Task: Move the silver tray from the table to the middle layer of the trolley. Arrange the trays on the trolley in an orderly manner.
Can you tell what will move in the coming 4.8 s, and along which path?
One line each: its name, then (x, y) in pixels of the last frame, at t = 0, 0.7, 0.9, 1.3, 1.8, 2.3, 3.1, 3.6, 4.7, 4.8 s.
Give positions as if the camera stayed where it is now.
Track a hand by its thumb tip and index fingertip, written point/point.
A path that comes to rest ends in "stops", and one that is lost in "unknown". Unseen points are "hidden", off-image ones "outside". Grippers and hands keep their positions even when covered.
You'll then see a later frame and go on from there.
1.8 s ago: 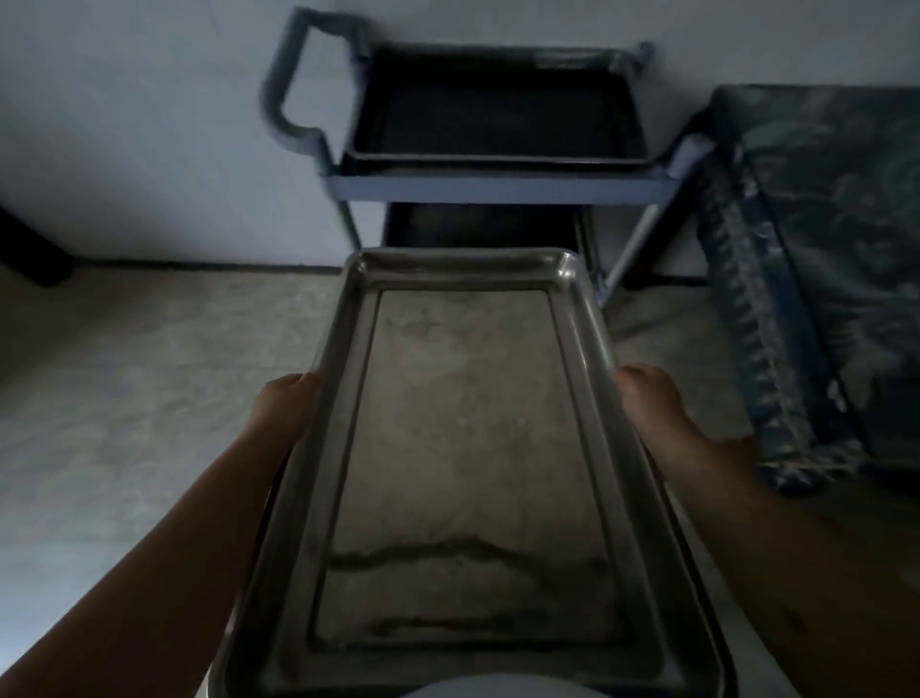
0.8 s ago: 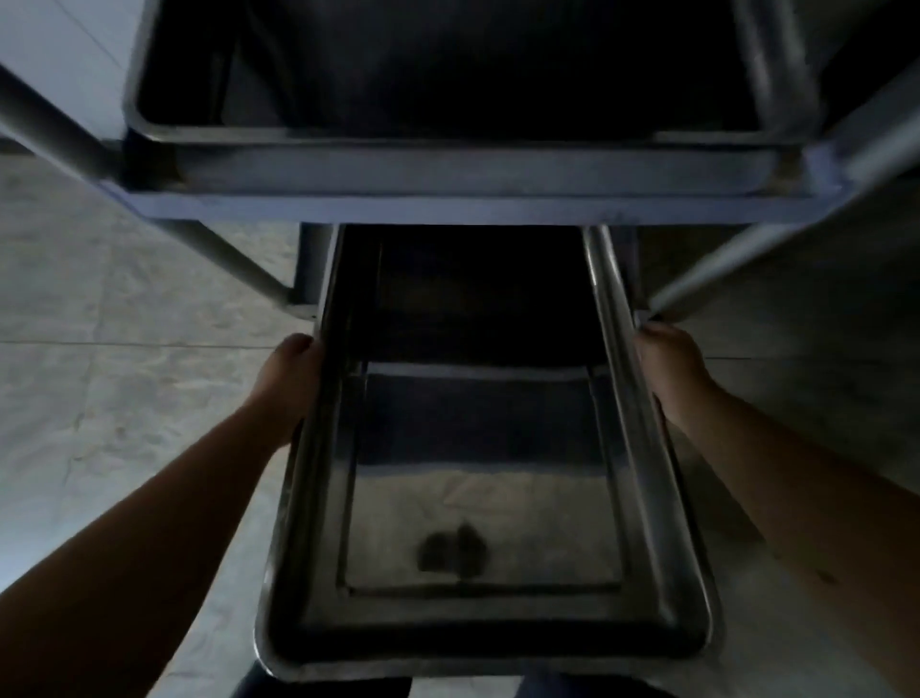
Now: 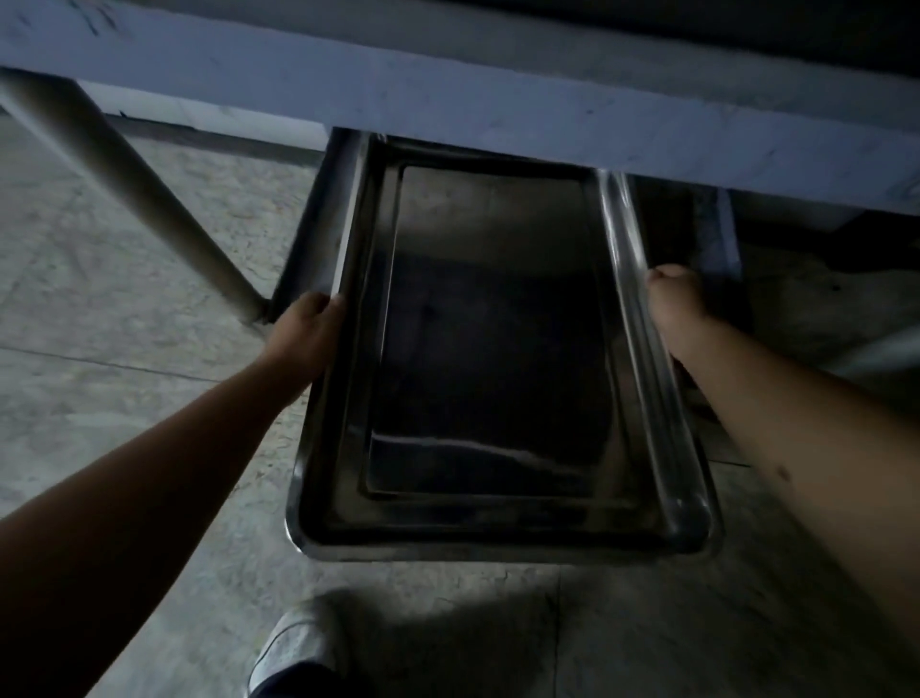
silver metal tray: (496, 328) (507, 330) (497, 318) (489, 275) (521, 243) (514, 229) (572, 252) stops
left hand: (344, 293)/(346, 324) (360, 335)/(377, 350) (378, 383)/(400, 385) (476, 368)/(498, 376) (466, 334)/(457, 308) (474, 317)/(454, 311) (750, 606)/(553, 336) unknown
right hand: (648, 276)/(639, 276) (545, 542)/(517, 525) (616, 509)/(584, 507) (703, 388)/(678, 336) (600, 371)/(599, 362) (611, 338)/(607, 326) (779, 563)/(792, 367) unknown

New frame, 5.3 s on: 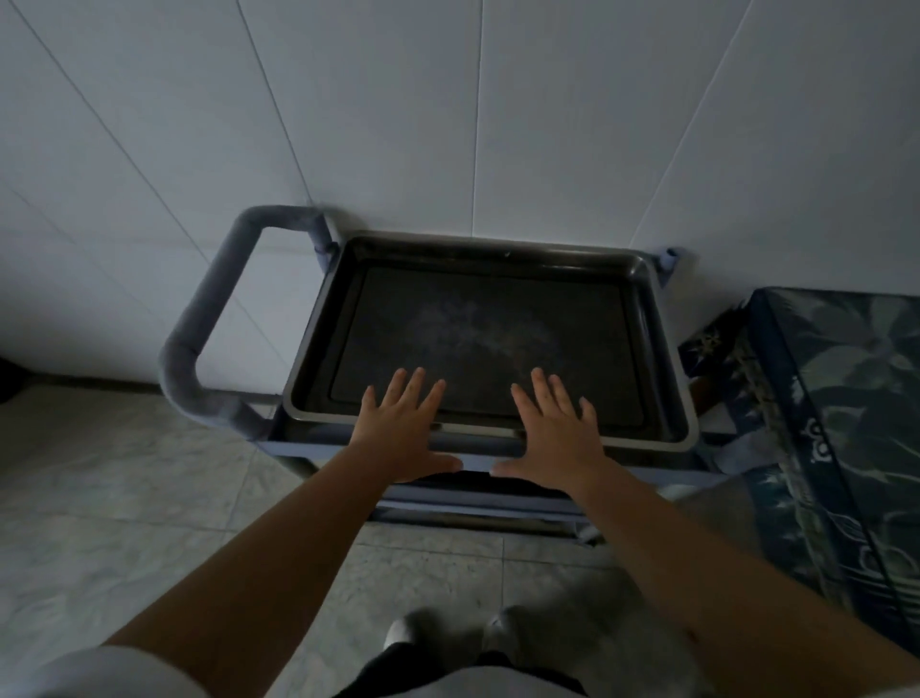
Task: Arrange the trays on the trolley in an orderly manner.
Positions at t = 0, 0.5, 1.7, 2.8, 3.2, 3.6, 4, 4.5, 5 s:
dark-bottomed metal tray: (486, 338) (484, 338) (464, 374) hidden hidden hidden hidden hidden hidden
steel baking tray: (467, 485) (467, 485) (467, 485) (476, 424) (473, 425) (474, 427) (474, 422) (474, 422) hidden
left hand: (460, 462)/(440, 376) (420, 462)/(425, 422) (431, 558)/(406, 481) (443, 506)/(432, 466) (444, 506)/(428, 488) (445, 506)/(424, 499) (442, 513)/(426, 482) (434, 541)/(431, 500) (416, 535)/(423, 509)
right hand: (488, 469)/(516, 382) (500, 472)/(508, 425) (479, 600)/(496, 510) (484, 510)/(501, 477) (483, 508)/(500, 490) (486, 507)/(501, 503) (484, 517)/(502, 491) (485, 547)/(498, 509) (475, 541)/(484, 520)

